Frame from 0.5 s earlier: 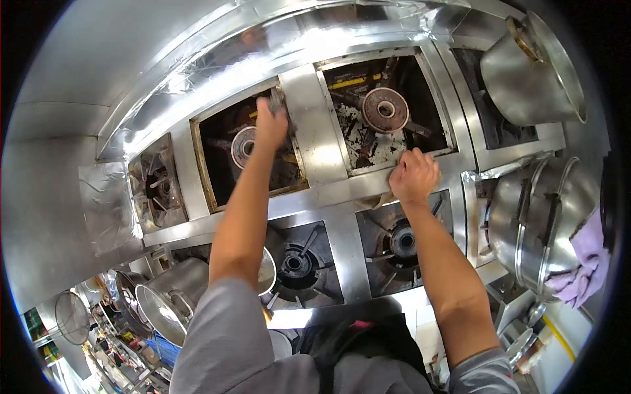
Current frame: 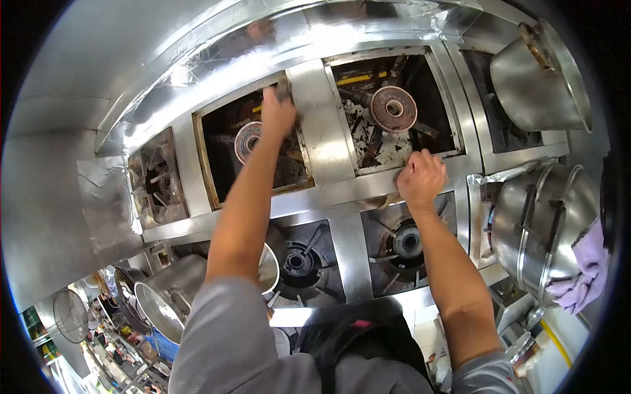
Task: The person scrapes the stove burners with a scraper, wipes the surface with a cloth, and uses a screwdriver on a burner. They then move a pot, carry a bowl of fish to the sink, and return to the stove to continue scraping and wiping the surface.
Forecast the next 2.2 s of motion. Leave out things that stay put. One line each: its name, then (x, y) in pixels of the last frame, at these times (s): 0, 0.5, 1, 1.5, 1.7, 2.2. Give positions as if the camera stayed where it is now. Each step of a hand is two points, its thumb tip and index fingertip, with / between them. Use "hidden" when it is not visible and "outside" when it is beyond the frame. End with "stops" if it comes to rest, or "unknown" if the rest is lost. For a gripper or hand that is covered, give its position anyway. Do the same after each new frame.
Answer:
dirty gray cloth: (284, 91) (284, 81) (292, 81) (305, 136) (291, 95) (309, 136)
left hand: (288, 96)/(278, 89) (287, 87)/(275, 84) (292, 89)/(283, 77) (308, 142)/(297, 128) (293, 100)/(285, 95) (307, 144)/(299, 131)

